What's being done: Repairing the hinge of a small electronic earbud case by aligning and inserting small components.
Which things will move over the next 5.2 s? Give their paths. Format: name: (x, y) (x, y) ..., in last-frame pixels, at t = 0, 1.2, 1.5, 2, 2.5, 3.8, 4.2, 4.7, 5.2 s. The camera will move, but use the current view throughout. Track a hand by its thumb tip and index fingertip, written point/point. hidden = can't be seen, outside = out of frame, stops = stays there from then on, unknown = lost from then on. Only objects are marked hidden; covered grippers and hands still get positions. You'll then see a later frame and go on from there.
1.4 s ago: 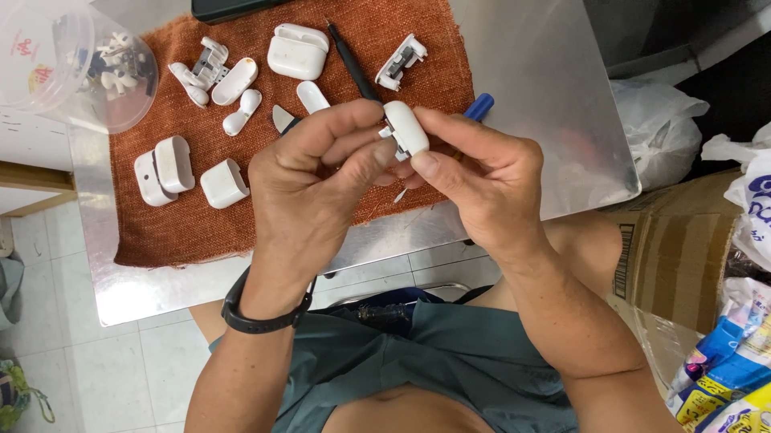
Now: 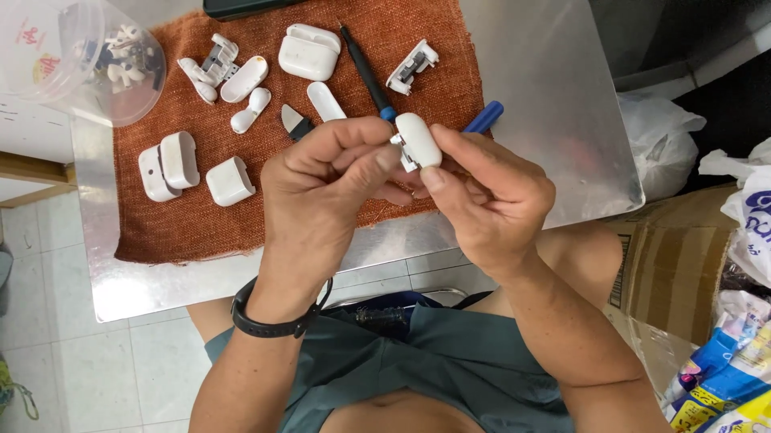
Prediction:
left hand: (393, 157)/(395, 129) (387, 145)/(402, 127) (385, 146)/(401, 124) (396, 150)/(400, 132) (394, 146)/(396, 130) (398, 154)/(404, 130) (398, 152)/(398, 121) (403, 167)/(394, 122) (417, 172)/(401, 131)
right hand: (430, 167)/(444, 129) (440, 162)/(447, 126) (442, 160)/(451, 127) (438, 165)/(445, 131) (438, 163)/(448, 130) (428, 166)/(444, 131) (424, 162)/(432, 122) (422, 163)/(425, 122) (425, 161)/(432, 130)

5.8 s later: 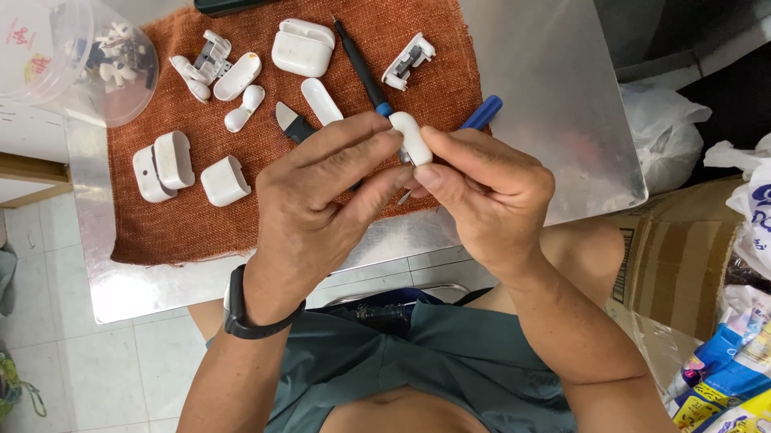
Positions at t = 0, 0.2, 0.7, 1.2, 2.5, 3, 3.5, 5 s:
white earbud case lid: (411, 137) (409, 140) (411, 142) (414, 142) (414, 138) (413, 135) (407, 144) (426, 164)
left hand: (405, 178)/(398, 139) (404, 177)/(393, 140) (407, 179)/(396, 140) (409, 176)/(400, 142) (410, 174)/(398, 142) (399, 161)/(376, 137) (391, 155)/(364, 105) (407, 162)/(420, 151)
right hand: (421, 168)/(429, 132) (414, 172)/(424, 134) (415, 177)/(426, 139) (418, 175)/(429, 138) (422, 171)/(430, 134) (415, 163)/(430, 123) (414, 163)/(419, 127) (443, 152)/(431, 125)

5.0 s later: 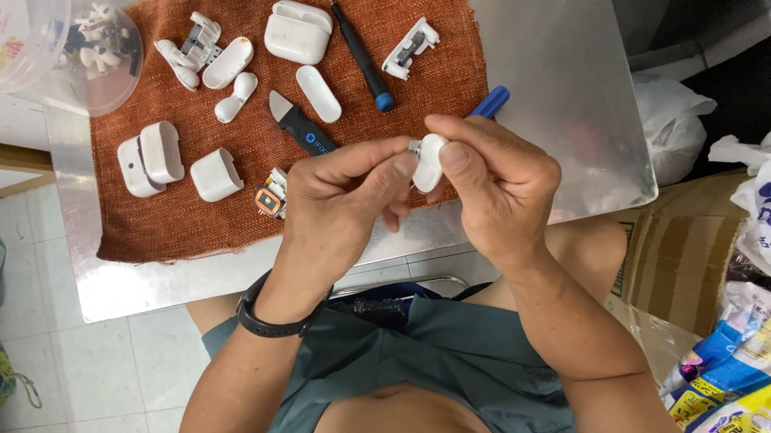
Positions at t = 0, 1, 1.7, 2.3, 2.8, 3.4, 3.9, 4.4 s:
white earbud case lid: (429, 162) (426, 153) (428, 147) (428, 150) (433, 148) (428, 147) (430, 145) (435, 138)
small metal hinge piece: (414, 148) (412, 132) (412, 132) (411, 136) (416, 134) (417, 130) stops
left hand: (408, 159)/(421, 148) (417, 142)/(425, 129) (411, 145)/(420, 125) (417, 144)/(423, 133) (416, 148)/(418, 122) (404, 138)/(418, 124) (410, 140)/(420, 123) (409, 156)/(416, 126)
right hand: (447, 149)/(434, 120) (441, 163)/(436, 113) (423, 164)/(437, 113) (419, 167)/(437, 120) (426, 168)/(441, 118) (432, 159)/(441, 107) (427, 157)/(440, 107) (442, 149)/(448, 97)

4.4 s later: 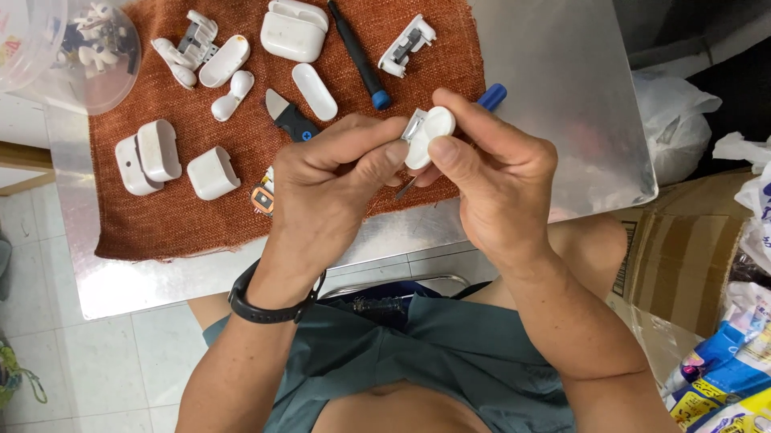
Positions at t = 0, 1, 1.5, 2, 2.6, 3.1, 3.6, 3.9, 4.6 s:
white earbud case lid: (429, 136) (423, 142) (435, 128) (428, 134) (429, 132) (428, 136) (425, 142) (424, 155) (426, 152)
small metal hinge piece: (413, 125) (408, 133) (419, 116) (412, 122) (414, 121) (414, 121) (412, 126) (409, 143) (410, 143)
left hand: (402, 154)/(408, 124) (400, 160)/(408, 132) (391, 140)/(415, 137) (397, 148)/(406, 147) (394, 143)/(411, 161) (400, 142)/(406, 123) (398, 146)/(406, 131) (388, 147)/(403, 147) (392, 169)/(401, 160)
right hand: (435, 148)/(442, 95) (420, 158)/(434, 106) (446, 132)/(449, 87) (431, 145)/(443, 92) (439, 138)/(439, 94) (435, 149)/(440, 96) (427, 156)/(435, 105) (414, 173)/(421, 117) (419, 170)/(424, 117)

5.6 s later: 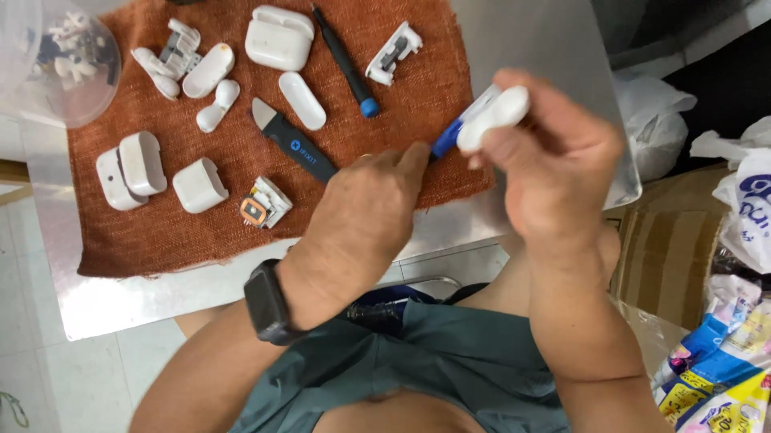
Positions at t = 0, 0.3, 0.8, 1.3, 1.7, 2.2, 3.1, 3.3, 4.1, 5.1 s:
white earbud case lid: (494, 118) (436, 155) (417, 157) (418, 158) (416, 158) (414, 160) (414, 158) (429, 144) (430, 147) (430, 151)
small metal hinge piece: (479, 102) (422, 144) (401, 149) (402, 151) (400, 152) (399, 154) (399, 149) (415, 134) (422, 127) (423, 132)
blue-handled screwdriver: (443, 142) (270, 90) (290, 123) (294, 127) (297, 126) (298, 124) (231, 57) (381, 92) (394, 109) (394, 109)
left hand: (394, 185)/(417, 164) (343, 145)/(340, 135) (385, 139)/(394, 135) (387, 143)/(395, 137) (382, 142)/(392, 134) (380, 142)/(391, 136) (334, 78)/(352, 84) (373, 132)/(323, 173) (412, 132)/(422, 130) (415, 136)/(423, 148)
right hand: (485, 132)/(502, 82) (426, 175)/(436, 119) (407, 178)/(414, 122) (403, 178)/(409, 126) (404, 179)/(409, 127) (401, 178)/(405, 131) (404, 176)/(410, 126) (420, 162)/(427, 115) (425, 165)/(432, 107) (419, 169)/(425, 113)

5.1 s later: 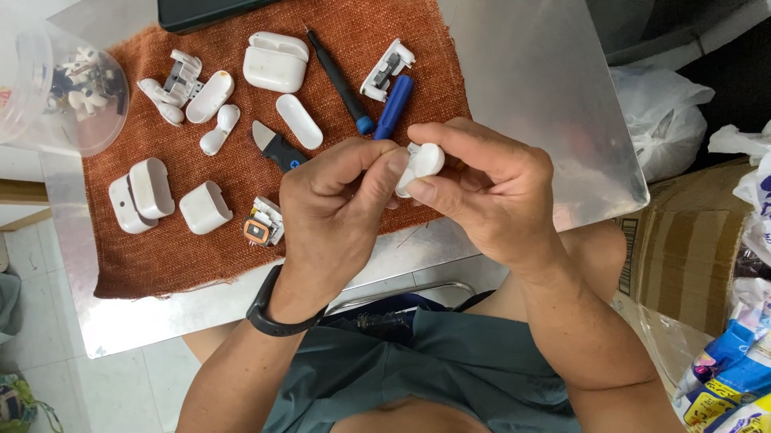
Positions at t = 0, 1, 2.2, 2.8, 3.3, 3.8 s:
white earbud case lid: (420, 167) (421, 169) (434, 172) (439, 183) (405, 189) (397, 194)
small metal hinge piece: (411, 150) (410, 157) (421, 167) (425, 179) (393, 180) (394, 178)
left hand: (401, 156)/(411, 166) (405, 164)/(414, 170) (401, 198)/(410, 180) (401, 222)/(402, 178) (401, 217)/(378, 167) (386, 205)/(381, 173)
right hand: (409, 186)/(413, 130) (405, 185)/(412, 139) (438, 181)/(424, 135) (451, 187)/(418, 150) (401, 208)/(403, 155) (393, 210)/(407, 162)

